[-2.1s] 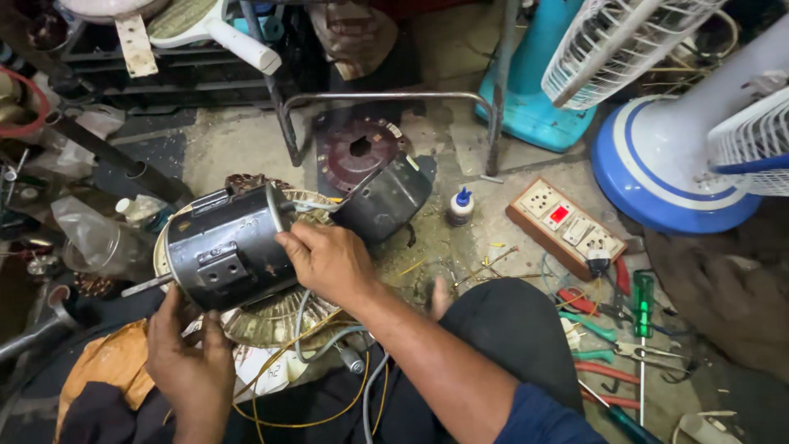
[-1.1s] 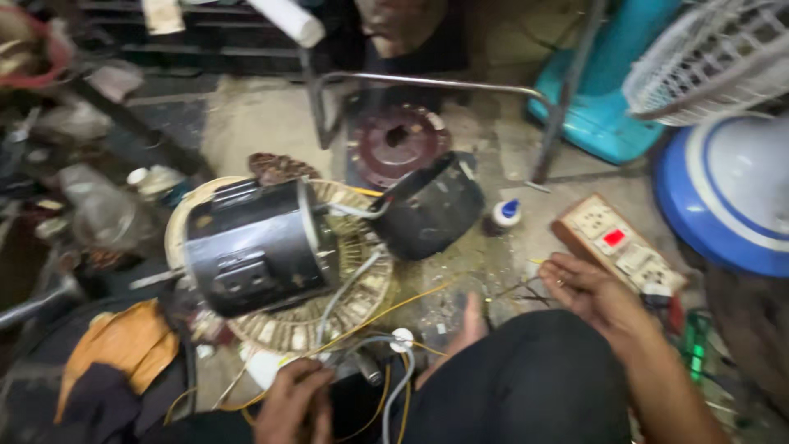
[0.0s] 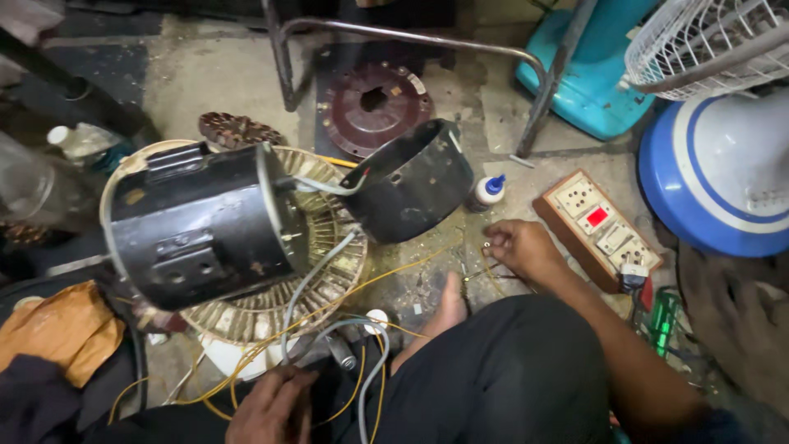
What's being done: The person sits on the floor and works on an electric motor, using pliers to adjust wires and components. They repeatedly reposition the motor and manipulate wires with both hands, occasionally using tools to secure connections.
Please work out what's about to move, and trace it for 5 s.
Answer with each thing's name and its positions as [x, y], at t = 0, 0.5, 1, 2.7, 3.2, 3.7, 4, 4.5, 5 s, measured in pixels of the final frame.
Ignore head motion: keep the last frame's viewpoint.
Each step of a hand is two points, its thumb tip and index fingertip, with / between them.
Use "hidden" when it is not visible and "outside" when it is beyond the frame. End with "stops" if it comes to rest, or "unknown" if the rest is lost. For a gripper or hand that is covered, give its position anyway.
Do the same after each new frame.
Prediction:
long thin metal bolt: [483, 270] [492, 269] [596, 259] [344, 367] [360, 358] [355, 337] [299, 329] [337, 329] [317, 334]
left hand: [303, 396]/[309, 376] [302, 400]/[309, 379] [349, 376]/[351, 357] [308, 390]/[313, 368] unknown
right hand: [487, 251]/[487, 234] [525, 260]/[521, 254] [629, 272]/[609, 262] [363, 369]/[365, 357] [369, 353]/[369, 344] [382, 329]/[374, 334] [383, 317]/[375, 322] [389, 313]/[382, 325] [394, 320]/[389, 304]

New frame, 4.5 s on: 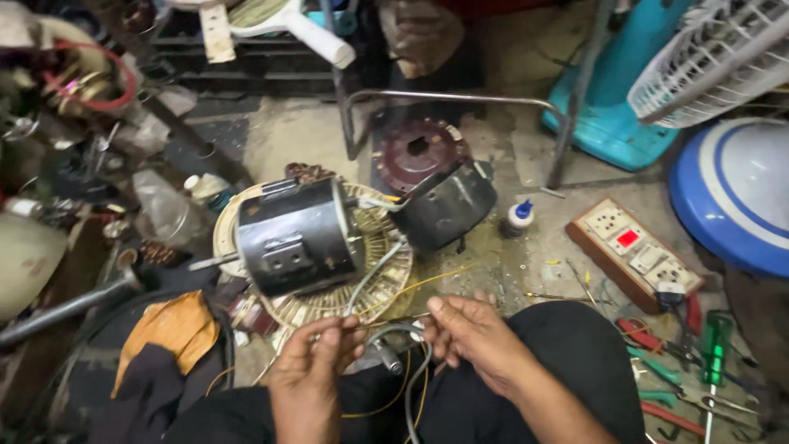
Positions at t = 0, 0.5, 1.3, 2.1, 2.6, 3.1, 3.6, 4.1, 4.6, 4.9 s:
black electric motor: [296, 237] [296, 237] [296, 237] [296, 237] [296, 237] [296, 237] [296, 237] [296, 237] [289, 221] [281, 223]
long thin metal bolt: [392, 321] [377, 321] [371, 317] [389, 316] [382, 304] [248, 289] [217, 216] [239, 206] [251, 220] [264, 224]
left hand: [329, 331]/[335, 322] [326, 321]/[338, 318] [320, 319]/[327, 312] [375, 329]/[367, 308] [366, 317]/[352, 291] [210, 289]/[218, 278] [174, 215]/[187, 207] [202, 212]/[211, 206] [218, 226]/[227, 222] [230, 233]/[238, 230]
right hand: [435, 308]/[430, 320] [440, 314]/[435, 301] [435, 306]/[428, 315] [417, 297]/[402, 322] [412, 308]/[406, 326] [431, 285]/[424, 309] [415, 116]/[407, 112] [415, 73]/[408, 58] [366, 94]/[372, 95] [357, 99]/[364, 103]

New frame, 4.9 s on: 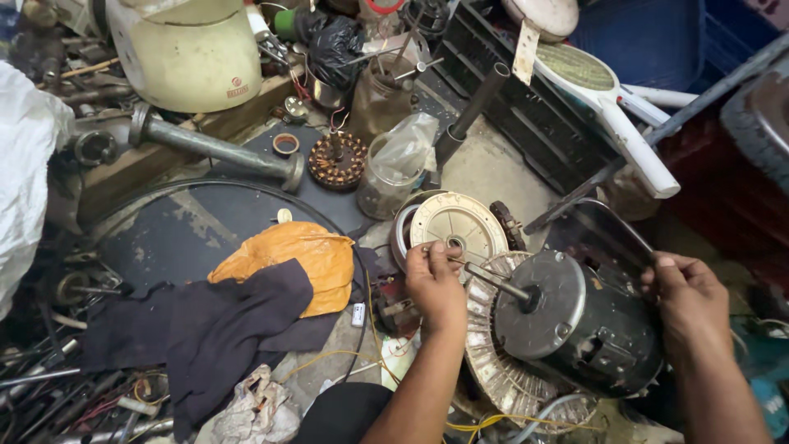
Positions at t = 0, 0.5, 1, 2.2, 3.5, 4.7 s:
black electric motor: [582, 324] [582, 335] [578, 330] [584, 336] [585, 331] [445, 310]
left hand: [437, 244]/[442, 246] [452, 249]/[457, 252] [467, 245]/[466, 248] [487, 264]/[475, 270] [493, 278]/[498, 270] [438, 296]/[439, 288]
right hand: [663, 257]/[654, 258] [660, 279]/[659, 278] [656, 274]/[655, 273] [636, 277]/[636, 276] [629, 275]/[627, 274] [600, 374]/[596, 368]

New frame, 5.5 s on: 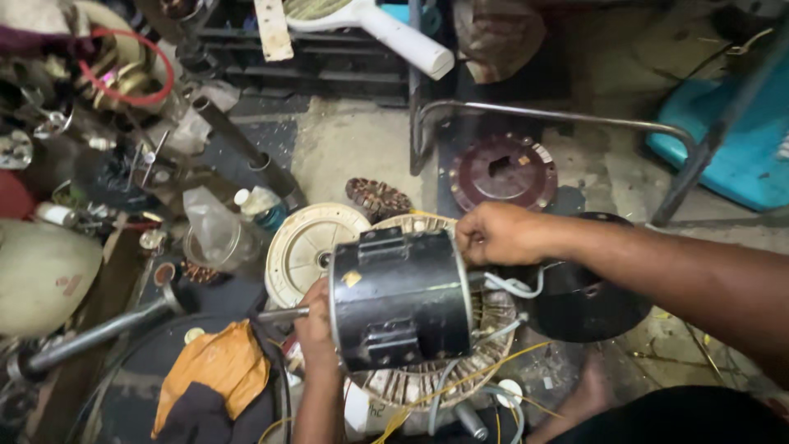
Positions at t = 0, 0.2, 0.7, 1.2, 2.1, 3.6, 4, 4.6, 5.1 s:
black electric motor: [401, 298] [413, 298] [437, 313] [422, 326] [411, 325] [413, 322] [419, 323] stops
left hand: [322, 294]/[340, 277] [330, 293]/[351, 277] [344, 313]/[354, 267] [339, 322]/[350, 268] [335, 316]/[347, 269] [341, 315]/[346, 270] [343, 313]/[351, 267] stops
right hand: [467, 261]/[461, 261] [465, 261]/[461, 254] [483, 253]/[478, 248] [474, 251]/[472, 252] [487, 246]/[474, 233] [471, 258]/[464, 246] [472, 258]/[463, 248] [476, 254]/[467, 250] [466, 243]/[455, 243]

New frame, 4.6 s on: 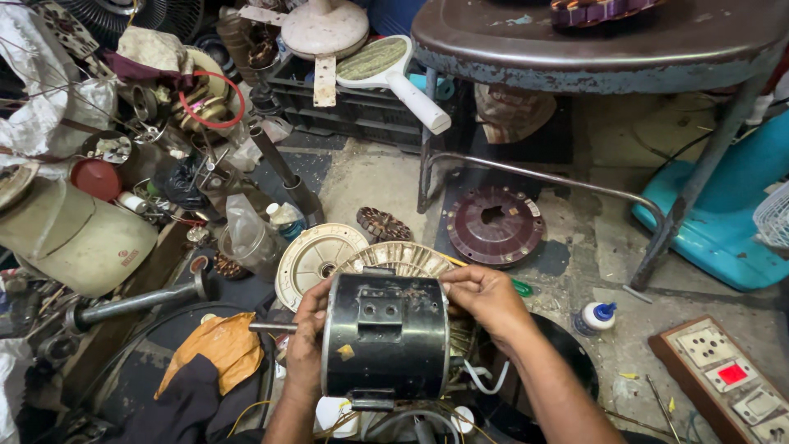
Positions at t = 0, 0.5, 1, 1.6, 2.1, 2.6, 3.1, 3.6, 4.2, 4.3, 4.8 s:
black electric motor: [386, 335] [386, 337] [384, 337] [386, 337] [388, 335] [387, 336] [388, 338] [390, 339] [383, 340] [381, 342] [371, 348]
left hand: [318, 314]/[337, 279] [321, 314]/[337, 279] [319, 314]/[336, 278] [319, 315]/[337, 280] [315, 312]/[337, 281] [318, 315]/[338, 283] [319, 314]/[339, 281] [319, 315]/[340, 281] [313, 316]/[333, 284] [315, 319]/[330, 284] [302, 322]/[327, 285]
right hand: [446, 286]/[441, 281] [441, 275]/[433, 276] [445, 281]/[432, 267] [441, 272]/[429, 267] [451, 283]/[433, 263] [445, 278]/[431, 263] [437, 273]/[424, 266] [439, 273]/[434, 278] [436, 275]/[431, 285] [435, 276]/[427, 288] [426, 277]/[417, 291]

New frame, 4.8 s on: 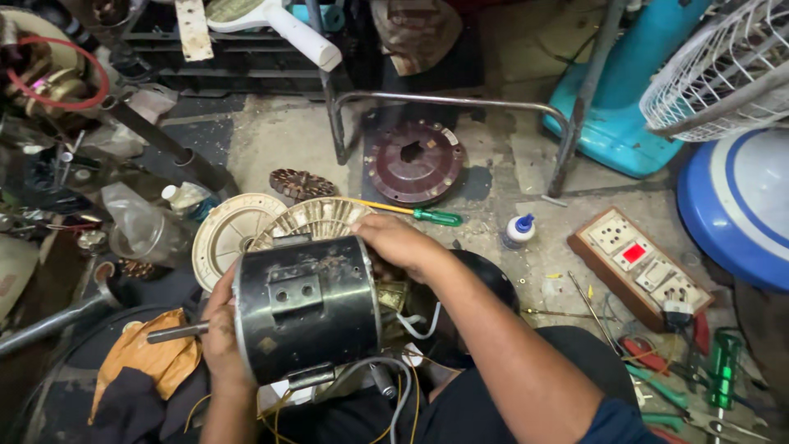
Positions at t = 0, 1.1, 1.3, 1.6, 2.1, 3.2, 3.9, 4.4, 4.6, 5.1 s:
black electric motor: [306, 308] [278, 262] stops
long thin metal bolt: [592, 308] [592, 308] [592, 308] [578, 288] [589, 300] [328, 355] [320, 371] [321, 377] [325, 377] [317, 381]
left hand: [221, 301]/[245, 257] [198, 268]/[206, 265] [191, 270]/[219, 254] [185, 284]/[213, 275] [429, 381]/[419, 340] [322, 335]/[330, 308] [316, 336]/[325, 323] [317, 334]/[323, 321] stops
right hand: [352, 225]/[346, 241] [620, 288]/[616, 282] [584, 298]/[589, 287] [577, 296]/[587, 292] [610, 271]/[610, 270] [433, 304]/[428, 309] [415, 321]/[406, 324] [408, 327]/[400, 335] [408, 323]/[406, 339] [402, 331]/[401, 340]

